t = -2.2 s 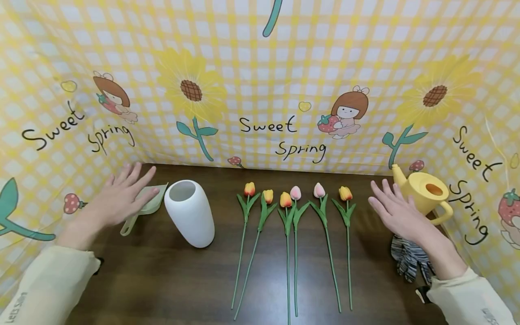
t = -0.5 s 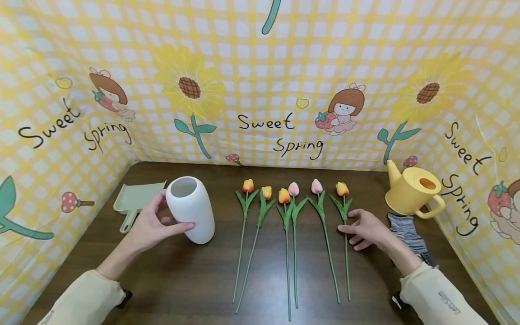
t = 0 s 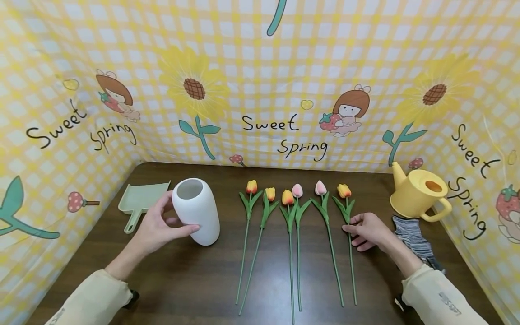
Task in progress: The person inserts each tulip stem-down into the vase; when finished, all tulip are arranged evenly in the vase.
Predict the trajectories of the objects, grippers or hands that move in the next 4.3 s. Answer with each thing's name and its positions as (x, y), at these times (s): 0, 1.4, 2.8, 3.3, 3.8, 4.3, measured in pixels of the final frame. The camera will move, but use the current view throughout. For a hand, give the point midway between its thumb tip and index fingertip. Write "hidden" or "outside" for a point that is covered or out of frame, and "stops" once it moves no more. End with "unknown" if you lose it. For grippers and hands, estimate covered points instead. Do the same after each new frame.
yellow-orange tulip: (349, 225) (353, 224) (338, 194) (331, 179) (317, 159) (294, 150)
right hand: (336, 225) (339, 225) (327, 203) (312, 186) (294, 163) (267, 156)

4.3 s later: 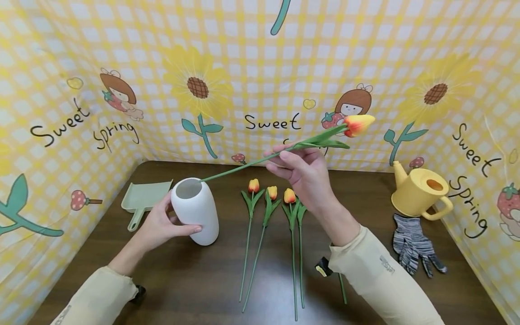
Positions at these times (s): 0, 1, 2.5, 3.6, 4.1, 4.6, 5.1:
yellow-orange tulip: (299, 147) (232, 134) (171, 159) (170, 185) stops
right hand: (272, 154) (215, 150) (176, 175) (175, 179) (190, 166) (261, 174) (323, 202)

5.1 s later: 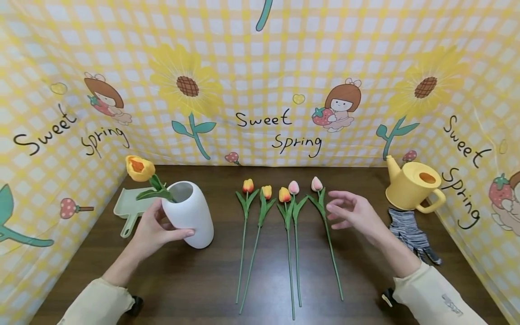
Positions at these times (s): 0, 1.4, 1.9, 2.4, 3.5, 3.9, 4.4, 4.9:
pink tulip: (325, 219) (323, 223) (323, 222) (325, 220) (331, 214) (329, 211) (329, 195) (329, 180)
right hand: (317, 200) (311, 224) (312, 222) (315, 222) (320, 217) (320, 214) (320, 200) (313, 184)

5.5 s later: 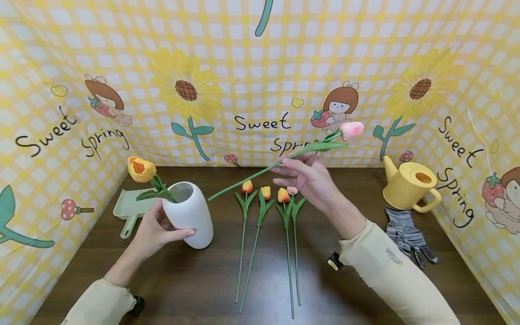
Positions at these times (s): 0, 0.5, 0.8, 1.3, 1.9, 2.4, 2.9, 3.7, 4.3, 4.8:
pink tulip: (294, 156) (271, 148) (260, 147) (240, 143) (221, 144) (198, 153) (180, 156) (170, 155) (168, 176) (148, 180)
right hand: (275, 161) (252, 154) (240, 154) (222, 150) (204, 157) (188, 166) (175, 171) (167, 162) (167, 175) (172, 171)

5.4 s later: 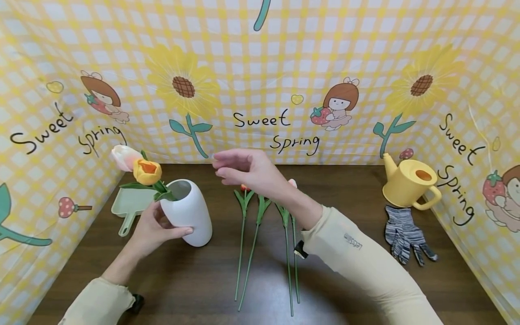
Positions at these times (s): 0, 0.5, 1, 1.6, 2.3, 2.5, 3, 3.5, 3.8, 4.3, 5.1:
pink tulip: (293, 223) (293, 223) (293, 223) (293, 221) (291, 221) (291, 221) (292, 220) (302, 216) (307, 208) (314, 192) (317, 184)
right hand: (209, 166) (262, 189) (287, 215) (283, 223) (281, 227) (281, 228) (282, 227) (292, 221) (297, 211) (303, 197) (303, 187)

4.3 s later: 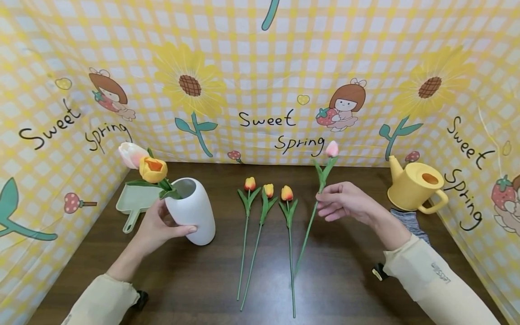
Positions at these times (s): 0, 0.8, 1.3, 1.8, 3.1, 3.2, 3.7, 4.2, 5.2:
pink tulip: (319, 193) (323, 185) (316, 173) (303, 160) (277, 133) (272, 135) (258, 140) (227, 149) (185, 149)
right hand: (307, 198) (308, 188) (300, 176) (283, 166) (257, 139) (253, 142) (237, 147) (211, 157) (178, 162)

